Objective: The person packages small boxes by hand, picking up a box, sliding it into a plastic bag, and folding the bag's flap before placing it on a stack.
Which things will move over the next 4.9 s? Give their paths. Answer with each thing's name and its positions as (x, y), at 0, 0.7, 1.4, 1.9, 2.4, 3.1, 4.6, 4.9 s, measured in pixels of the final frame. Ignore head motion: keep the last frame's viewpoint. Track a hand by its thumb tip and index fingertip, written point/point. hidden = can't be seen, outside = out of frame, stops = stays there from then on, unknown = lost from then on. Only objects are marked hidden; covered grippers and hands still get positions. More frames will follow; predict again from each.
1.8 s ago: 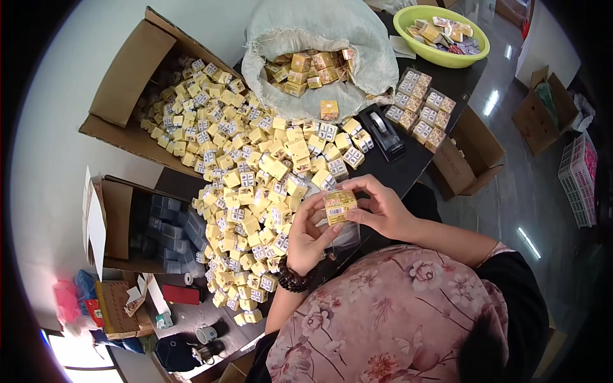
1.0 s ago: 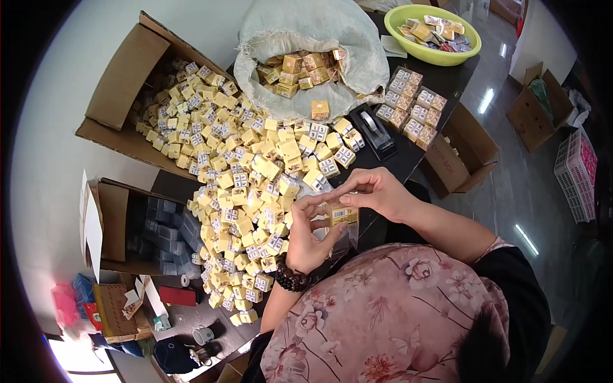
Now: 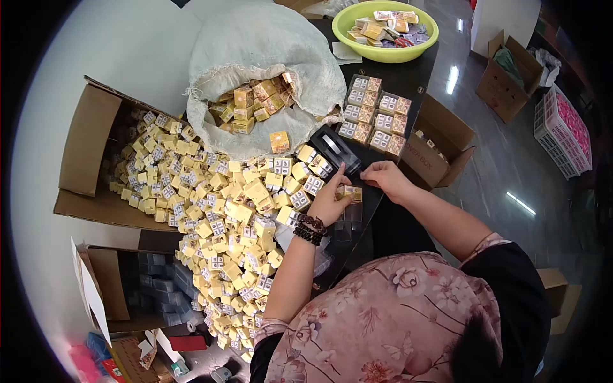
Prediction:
gold printed box: (351, 194) (340, 213) (326, 227) (288, 275) (284, 300) (308, 252) (340, 281) (339, 276)
clear plastic sleeve: (351, 210) (345, 227) (331, 233) (300, 278) (284, 301) (304, 243) (333, 272) (334, 266)
bundle of small yellow boxes: (288, 216) (288, 216) (288, 216) (288, 216) (290, 211) (308, 234) (328, 265) (325, 254)
left hand: (351, 199)/(346, 172) (343, 222)/(336, 205) (337, 243)/(333, 224) (294, 280)/(281, 265) (293, 313)/(282, 281) (316, 252)/(288, 227) (313, 256)/(337, 237) (337, 267)/(331, 233)
right hand: (362, 175)/(361, 178) (371, 190)/(371, 193) (338, 225)/(345, 234) (297, 243)/(295, 227) (285, 213)/(274, 206) (314, 242)/(323, 223) (324, 264)/(329, 257) (328, 255)/(326, 247)

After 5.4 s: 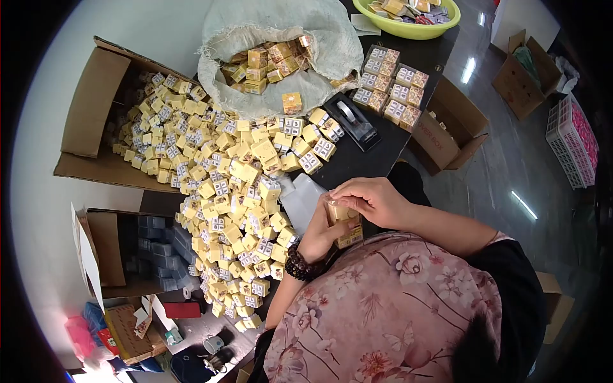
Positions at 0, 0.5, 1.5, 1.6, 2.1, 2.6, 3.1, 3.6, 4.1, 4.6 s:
gold printed box: (349, 236) (351, 234) (354, 197) (358, 187) (358, 182) (365, 194) (373, 209) (405, 124) (420, 65) (420, 65)
clear plastic sleeve: (345, 223) (348, 221) (353, 183) (359, 172) (360, 167) (359, 163) (371, 190) (417, 58) (413, 62) (413, 62)
bundle of small yellow boxes: (340, 212) (342, 208) (352, 175) (359, 166) (360, 161) (357, 161) (367, 180) (413, 56) (406, 60) (406, 60)
left hand: (352, 224)/(343, 195) (356, 220)/(351, 192) (342, 161)/(353, 153) (352, 148)/(360, 138) (352, 144)/(361, 138) (360, 162)/(347, 136) (339, 165)/(367, 164) (309, 209)/(275, 199) (291, 227)/(271, 211) (300, 234)/(272, 218)
right hand: (341, 202)/(338, 198) (344, 201)/(340, 193) (376, 135)/(372, 132) (372, 127)/(372, 125) (374, 132)/(374, 135) (374, 161)/(376, 170) (365, 198)/(368, 174) (416, 60)/(417, 48) (343, 173)/(346, 171) (312, 230)/(319, 227)

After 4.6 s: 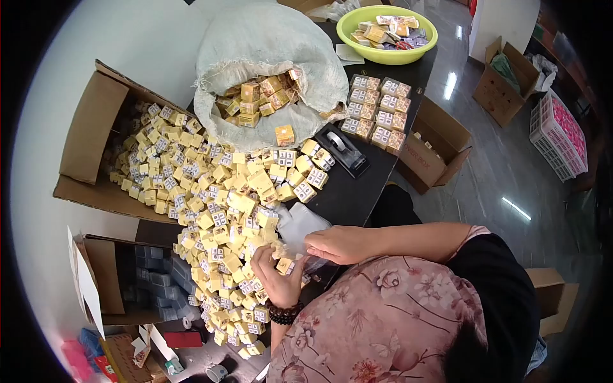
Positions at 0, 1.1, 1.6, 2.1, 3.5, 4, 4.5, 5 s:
gold printed box: (284, 135) (276, 137) (281, 173) (286, 240) (301, 230) (306, 204) (298, 212) (300, 209)
clear plastic sleeve: (311, 257) (314, 264) (281, 254) (263, 233) (276, 234) (278, 245) (284, 244) (306, 245)
left hand: (301, 259)/(273, 245) (300, 288)/(303, 268) (289, 261)/(271, 241) (289, 253)/(252, 228) (294, 263)/(271, 230) (287, 257)/(277, 235) (288, 253)/(283, 236) (313, 265)/(314, 248)
right hand: (312, 253)/(318, 250) (277, 146)/(278, 131) (283, 187)/(276, 162) (301, 258)/(291, 229) (312, 242)/(297, 205) (312, 213)/(297, 190) (309, 220)/(298, 195) (311, 216)/(311, 183)

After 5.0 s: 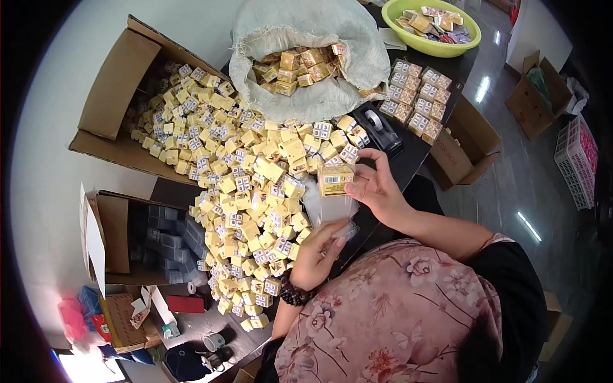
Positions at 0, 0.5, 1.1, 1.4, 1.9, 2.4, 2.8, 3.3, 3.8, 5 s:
gold printed box: (336, 180) (338, 216) (350, 211) (373, 193) (388, 166) (389, 168) (356, 200) (322, 256) (349, 203) (376, 227)
clear plastic sleeve: (335, 218) (347, 237) (352, 228) (373, 211) (385, 184) (392, 189) (370, 215) (323, 249) (350, 196) (365, 212)
bundle of small yellow boxes: (349, 153) (349, 153) (349, 153) (349, 153) (349, 153) (349, 153) (349, 153) (354, 159) (366, 179) (359, 206)
left hand: (339, 240)/(343, 223) (334, 226)/(327, 204) (348, 220)/(337, 194) (367, 197)/(368, 181) (385, 166)/(386, 146) (388, 185)/(395, 171) (354, 208)/(344, 196) (329, 270)/(326, 239) (352, 213)/(344, 176) (337, 204)/(362, 185)
right hand: (349, 188)/(351, 155) (346, 212)/(340, 199) (358, 200)/(348, 197) (395, 154)/(392, 147) (401, 148)/(402, 151) (399, 165)/(397, 173) (364, 193)/(371, 186) (351, 171)/(351, 155) (369, 187)/(367, 149) (374, 209)/(364, 187)

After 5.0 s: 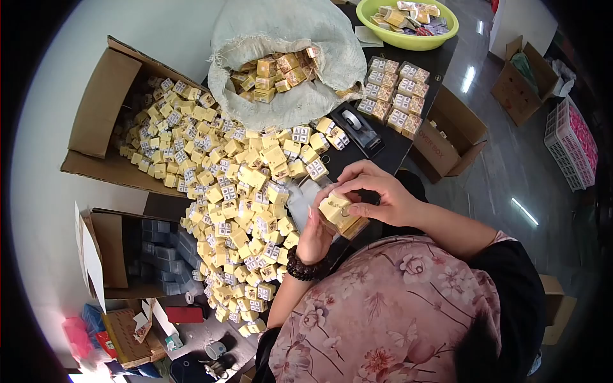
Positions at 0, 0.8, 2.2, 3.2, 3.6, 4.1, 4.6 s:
gold printed box: (353, 227) (355, 236) (365, 182) (362, 200) (384, 145) (382, 120) (380, 101)
clear plastic sleeve: (342, 214) (350, 224) (364, 170) (356, 188) (373, 139) (373, 116) (372, 98)
bundle of small yellow boxes: (336, 208) (346, 211) (364, 163) (351, 180) (367, 136) (366, 113) (365, 96)
left hand: (313, 208)/(338, 186) (346, 220)/(354, 197) (361, 152)/(367, 141) (343, 179)/(350, 166) (333, 203)/(315, 187) (316, 217)/(289, 215) (306, 221)/(294, 227)
right hand: (351, 210)/(338, 189) (353, 202)/(358, 196) (379, 136)/(380, 139) (357, 192)/(372, 189) (370, 158)/(384, 132) (373, 107)/(372, 88) (332, 215)/(331, 197)

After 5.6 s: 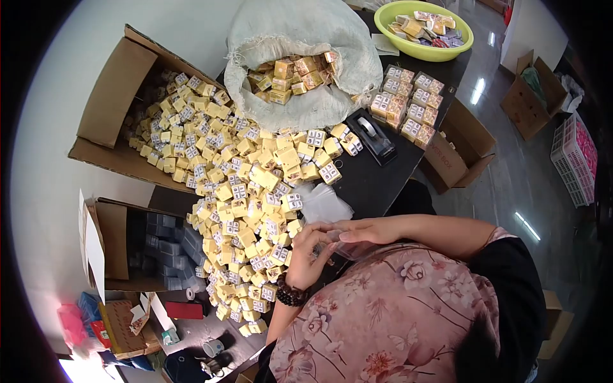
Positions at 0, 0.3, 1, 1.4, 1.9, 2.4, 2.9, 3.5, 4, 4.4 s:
clear plastic sleeve: (347, 245) (344, 247) (329, 243) (273, 219) (301, 218) (305, 225) (301, 227) (320, 238) (331, 244) (331, 244)
gold printed box: hidden hidden (280, 96) (275, 104) (323, 191) (324, 199) (305, 204) (310, 220) (322, 225) (328, 229)
left hand: (335, 245)/(329, 243) (334, 255)/(329, 253) (310, 266)/(319, 249) (273, 240)/(261, 220) (304, 238)/(288, 213) (310, 244)/(301, 219) (312, 236)/(298, 220) (315, 242)/(295, 215) (325, 237)/(308, 217) (328, 238)/(306, 218)
right hand: (344, 244)/(339, 238) (349, 250)/(330, 249) (277, 104)/(288, 93) (279, 112)/(284, 99) (331, 200)/(316, 177) (333, 202)/(320, 180) (323, 212)/(307, 191) (324, 228)/(315, 204) (329, 224)/(324, 215) (330, 221)/(320, 217)

